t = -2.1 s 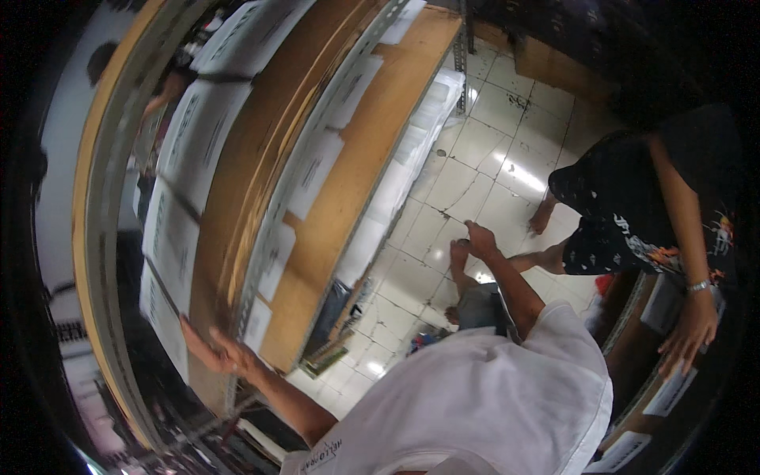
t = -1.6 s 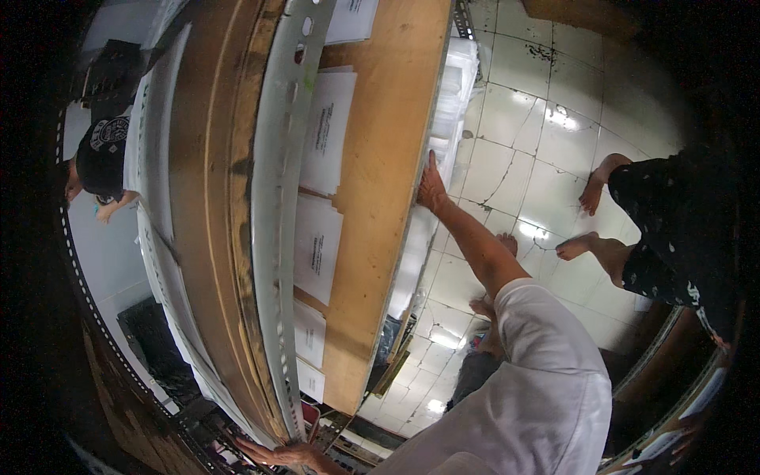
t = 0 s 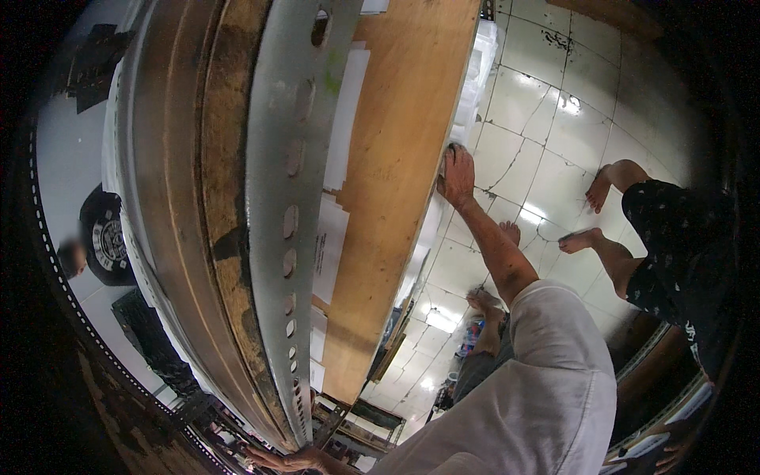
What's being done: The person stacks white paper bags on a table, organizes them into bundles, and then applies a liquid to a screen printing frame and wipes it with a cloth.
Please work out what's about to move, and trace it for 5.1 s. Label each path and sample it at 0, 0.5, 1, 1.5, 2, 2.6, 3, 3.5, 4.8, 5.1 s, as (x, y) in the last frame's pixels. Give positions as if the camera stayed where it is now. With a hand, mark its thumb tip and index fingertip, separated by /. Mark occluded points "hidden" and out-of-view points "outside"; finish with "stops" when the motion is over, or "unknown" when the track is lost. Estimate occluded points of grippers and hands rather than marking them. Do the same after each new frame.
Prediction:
bundle of white bags: hidden (464, 139) (458, 146) (446, 221) (478, 288) outside outside (485, 446) stops
right hand: (440, 175)/(449, 146) (422, 151)/(421, 131) (424, 145)/(416, 137) (464, 231)/(457, 218) (505, 328)/(501, 300) outside/(401, 472) outside (515, 453)/(508, 452) (450, 448)/(452, 447) (453, 448)/(454, 448)

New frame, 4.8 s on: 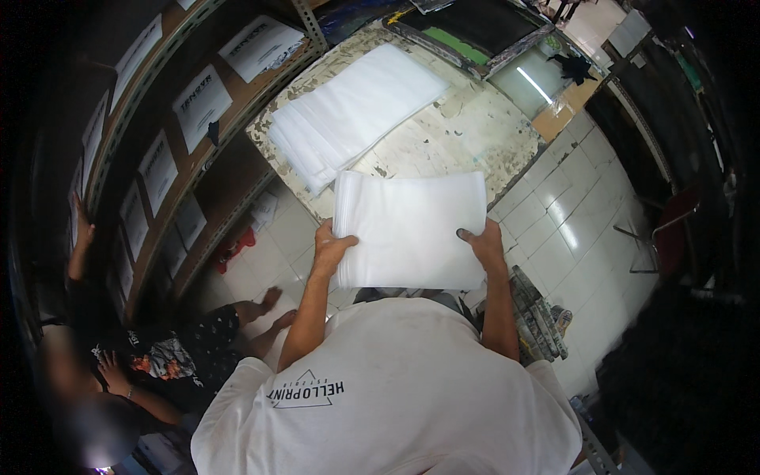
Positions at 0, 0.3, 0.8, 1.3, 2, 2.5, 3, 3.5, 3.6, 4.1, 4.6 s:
bundle of white bags: (410, 229) (412, 232) (405, 175) (411, 194) (406, 122) (377, 96) (388, 88) stops
left hand: (356, 239)/(342, 223) (355, 239)/(345, 229) (347, 224)/(329, 206) (356, 214)/(337, 199) (356, 149)/(332, 144) (353, 115)/(328, 119) (376, 124)/(369, 98) (371, 131)/(364, 114) (367, 131)/(363, 114) (403, 246)/(414, 231) (378, 306)/(380, 300)
right hand: (461, 234)/(464, 222) (460, 229)/(463, 217) (485, 212)/(487, 203) (481, 197)/(487, 188) (460, 89)/(466, 83) (444, 69)/(452, 51) (434, 202)/(446, 184) (451, 274)/(465, 267) (453, 294)/(469, 288) (381, 376)/(392, 381) (312, 362)/(308, 358)

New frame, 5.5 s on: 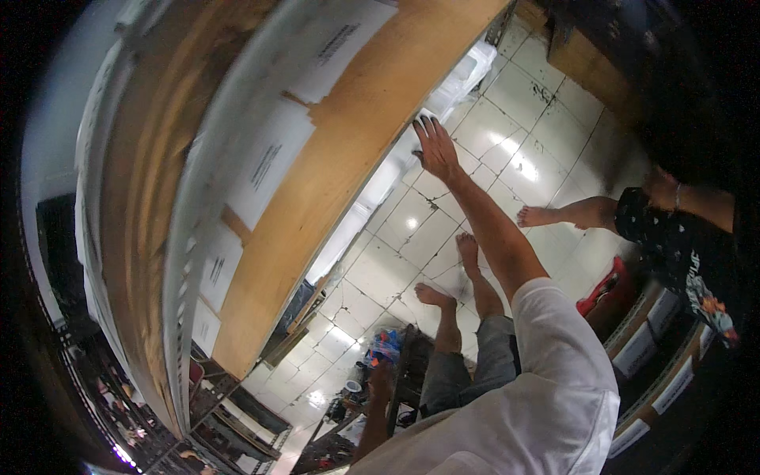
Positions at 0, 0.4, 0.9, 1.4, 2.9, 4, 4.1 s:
bundle of white bags: hidden hidden (419, 139) (437, 232) (376, 467) outside outside
left hand: (389, 369)/(388, 362) (399, 382)/(400, 381) (398, 366)/(400, 360) (407, 318)/(394, 303) outside/(415, 473) outside outside
right hand: (421, 150)/(425, 122) (412, 133)/(410, 116) (400, 119)/(398, 109) (448, 260)/(440, 240) (341, 444)/(339, 440) (338, 469)/(337, 467) (337, 467)/(336, 466)

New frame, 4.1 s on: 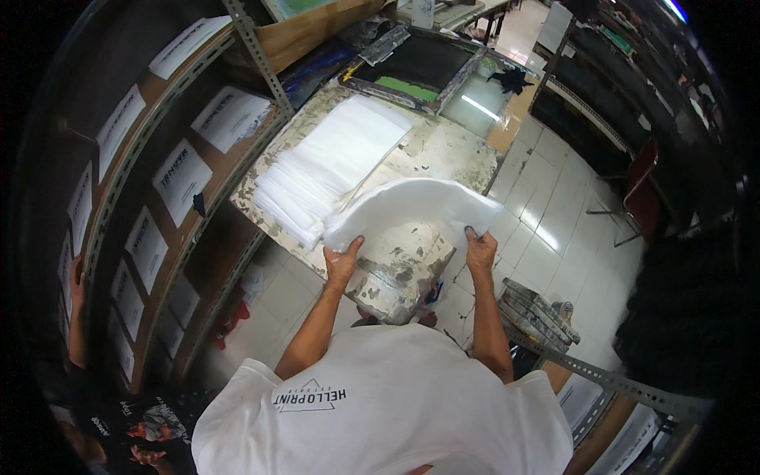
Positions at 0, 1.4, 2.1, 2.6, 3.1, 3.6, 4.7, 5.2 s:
bundle of white bags: (413, 202) (354, 145) stops
left hand: (363, 237)/(353, 231) (331, 159)/(320, 170) (347, 195)/(331, 173) (400, 371)/(421, 361) (383, 331)/(383, 324) (423, 385)/(428, 380) (418, 349)/(419, 340) (405, 320)/(410, 324)
right hand: (468, 230)/(469, 224) (462, 272)/(470, 262) (436, 363)/(445, 357) (357, 417)/(360, 416) (350, 424)/(350, 424) (363, 464)/(357, 473) outside outside

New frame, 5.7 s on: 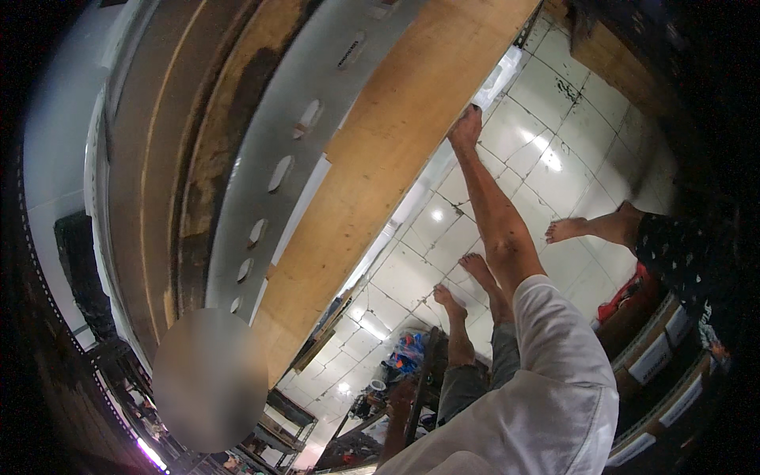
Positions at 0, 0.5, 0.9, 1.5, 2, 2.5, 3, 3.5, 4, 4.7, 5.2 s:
bundle of white bags: hidden (455, 146) (443, 165) (503, 203) (375, 340) outside outside (418, 468) (415, 461) outside outside
left hand: (406, 388)/(406, 379) (412, 388)/(409, 380) (407, 386)/(408, 378) (423, 376)/(419, 367) (396, 389)/(396, 369) outside outside/(444, 471) (451, 473)/(455, 465) (455, 459)/(470, 455) outside outside
right hand: (448, 109)/(461, 103) (443, 111)/(450, 98) (461, 160)/(463, 148) (528, 242)/(527, 231) (422, 337)/(408, 309) outside (441, 473)/outside (373, 447)/(354, 441) (379, 448)/(380, 442) outside outside/(369, 474)

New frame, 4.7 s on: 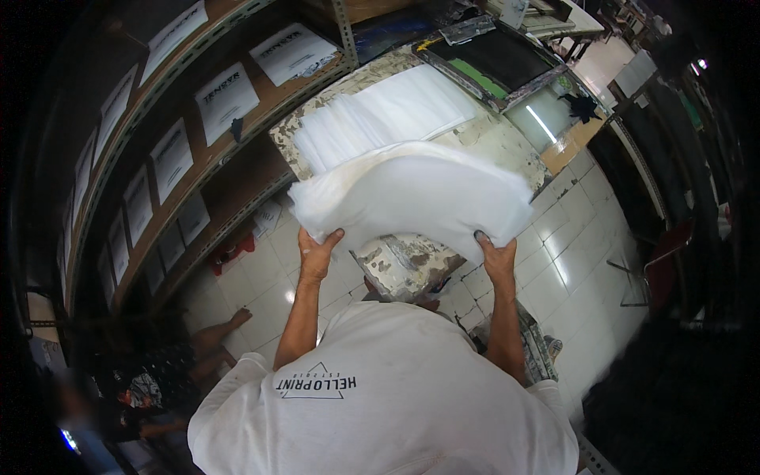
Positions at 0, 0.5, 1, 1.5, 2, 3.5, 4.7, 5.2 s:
bundle of white bags: (412, 190) (419, 188) (419, 192) (421, 125) (401, 109) (410, 109) stops
left hand: (343, 234)/(324, 210) (357, 219)/(346, 206) (366, 217)/(350, 204) (379, 149)/(368, 139) (380, 126)/(364, 131) (397, 136)/(385, 118) (407, 248)/(415, 225) (402, 241)/(408, 216)
right hand: (478, 233)/(484, 221) (477, 219)/(490, 210) (479, 214)/(492, 207) (487, 103)/(494, 100) (453, 106)/(462, 87) (430, 141)/(448, 122) (435, 234)/(458, 219) (451, 251)/(470, 240)

